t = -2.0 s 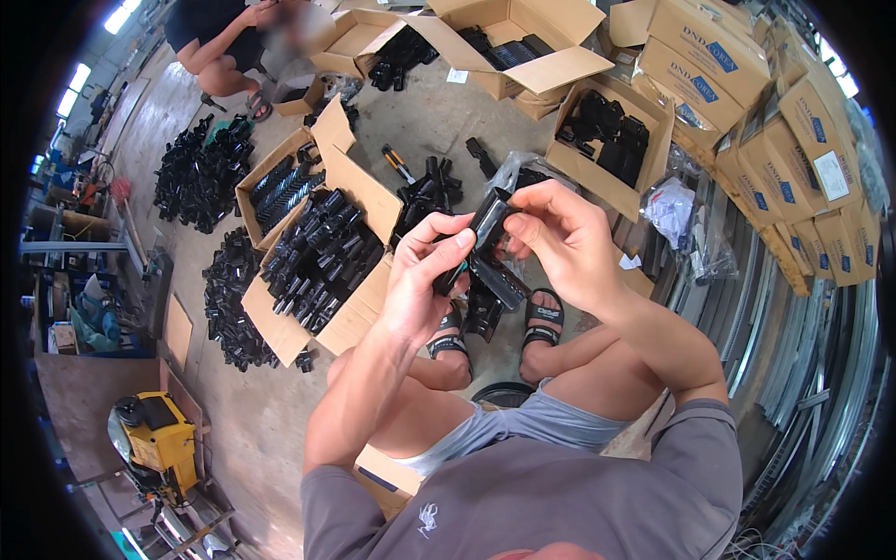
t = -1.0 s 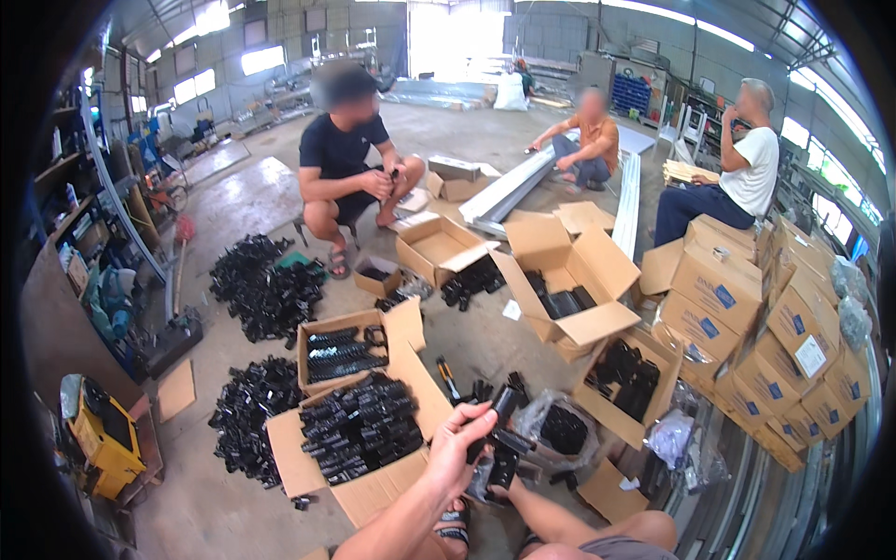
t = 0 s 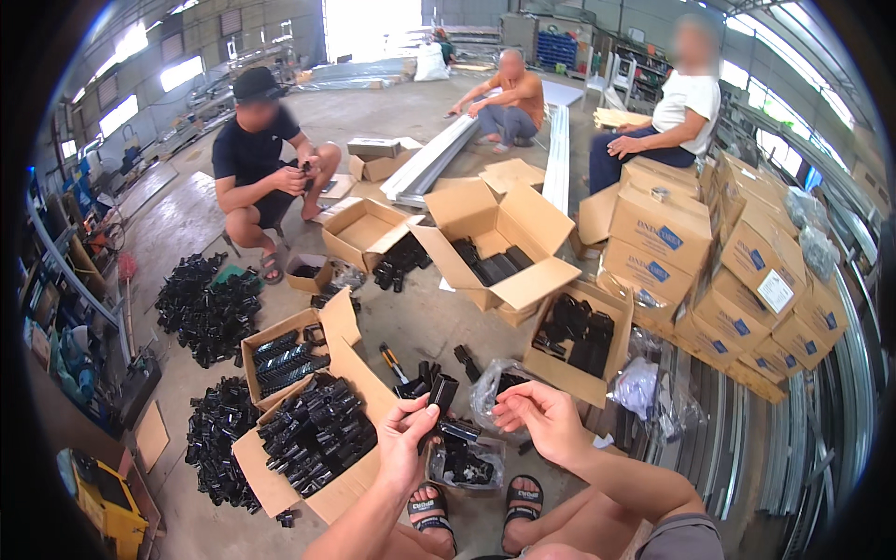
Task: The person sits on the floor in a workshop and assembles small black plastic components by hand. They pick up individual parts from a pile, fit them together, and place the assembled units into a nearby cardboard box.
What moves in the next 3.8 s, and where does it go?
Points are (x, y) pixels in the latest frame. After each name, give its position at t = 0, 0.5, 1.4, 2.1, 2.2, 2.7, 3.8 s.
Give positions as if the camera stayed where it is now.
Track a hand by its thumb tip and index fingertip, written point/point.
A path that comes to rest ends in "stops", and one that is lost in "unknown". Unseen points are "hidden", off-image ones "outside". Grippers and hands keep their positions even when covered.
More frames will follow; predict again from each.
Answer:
black T-shaped pipe joint: (445, 413) (470, 415) (459, 411) (458, 415) (459, 416) (453, 419) (462, 418)
left hand: (434, 410)/(430, 399) (466, 426)/(458, 412) (457, 418)/(446, 404) (458, 426)/(443, 412) (459, 428)/(445, 414) (456, 434)/(442, 420) (463, 435)/(449, 423)
right hand: (508, 401)/(499, 397) (496, 423)/(489, 407) (477, 417)/(479, 407) (478, 421)/(472, 411) (479, 425)/(473, 415) (476, 422)/(469, 416) (479, 431)/(476, 416)

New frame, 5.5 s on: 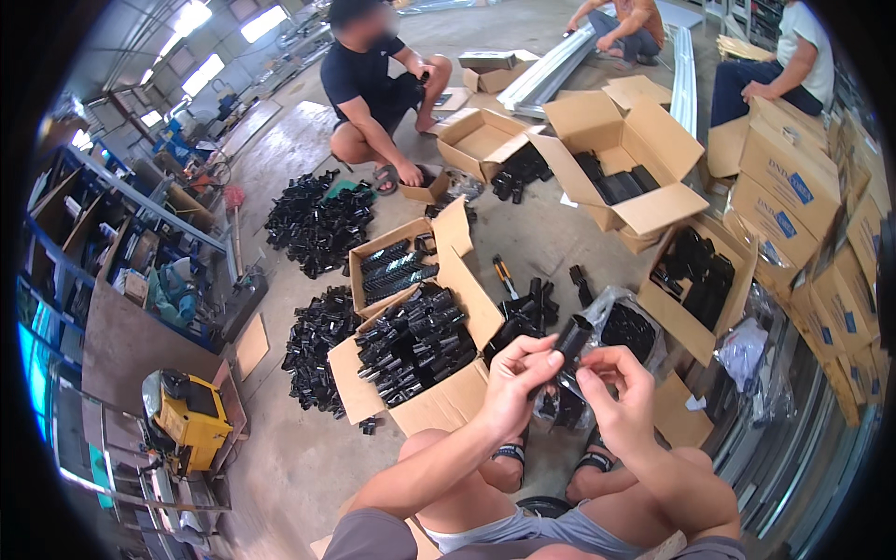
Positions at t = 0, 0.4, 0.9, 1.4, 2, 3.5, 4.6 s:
black T-shaped pipe joint: (568, 354) (579, 354) (591, 387) (608, 380) (587, 367) (573, 368) (551, 357)
left hand: (554, 356)/(553, 341) (567, 366)/(562, 345) (590, 398)/(590, 373) (572, 355)/(603, 370) (580, 383)/(578, 355) (563, 373)/(550, 321) (569, 367)/(556, 321)
right hand: (583, 371)/(586, 364) (587, 368)/(591, 361) (612, 348)/(612, 359) (668, 325)/(644, 339) (631, 332)/(623, 345) (590, 388)/(593, 373) (617, 281)/(614, 258)

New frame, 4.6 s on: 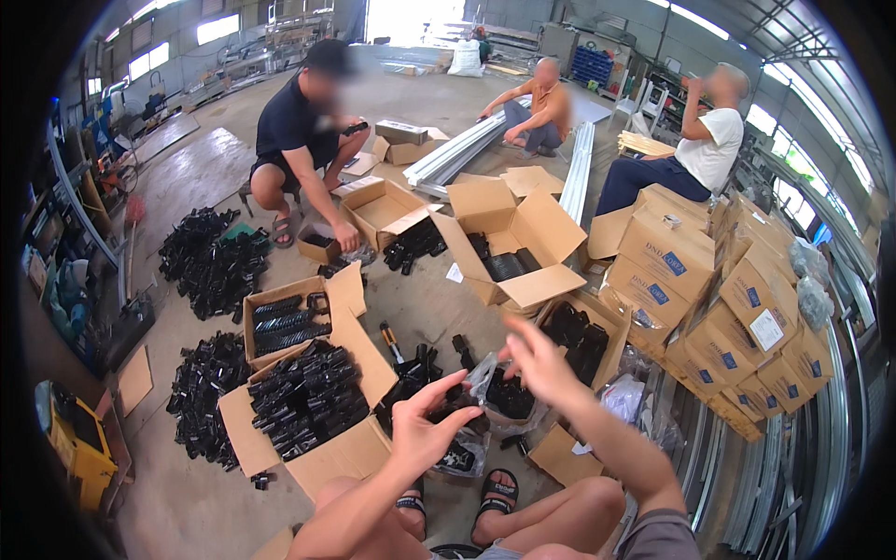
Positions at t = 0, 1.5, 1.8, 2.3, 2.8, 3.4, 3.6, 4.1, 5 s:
black T-shaped pipe joint: (456, 402) (482, 412) (478, 420) (478, 423) (483, 423) (471, 448) (470, 453) (492, 411) (472, 413)
left hand: (473, 409)/(459, 371) (482, 414)/(466, 383) (481, 420)/(469, 386) (482, 424)/(473, 392) (486, 427)/(480, 399) (476, 459)/(461, 443) (475, 464)/(458, 446) (483, 418)/(472, 392) (473, 408)/(466, 386)
right hand: (507, 341)/(502, 323) (489, 427)/(490, 406) (485, 433)/(483, 415) (481, 437)/(480, 418) (483, 438)/(483, 423) (484, 465)/(495, 445) (482, 468)/(492, 450) (489, 427)/(495, 418) (485, 435)/(478, 424)

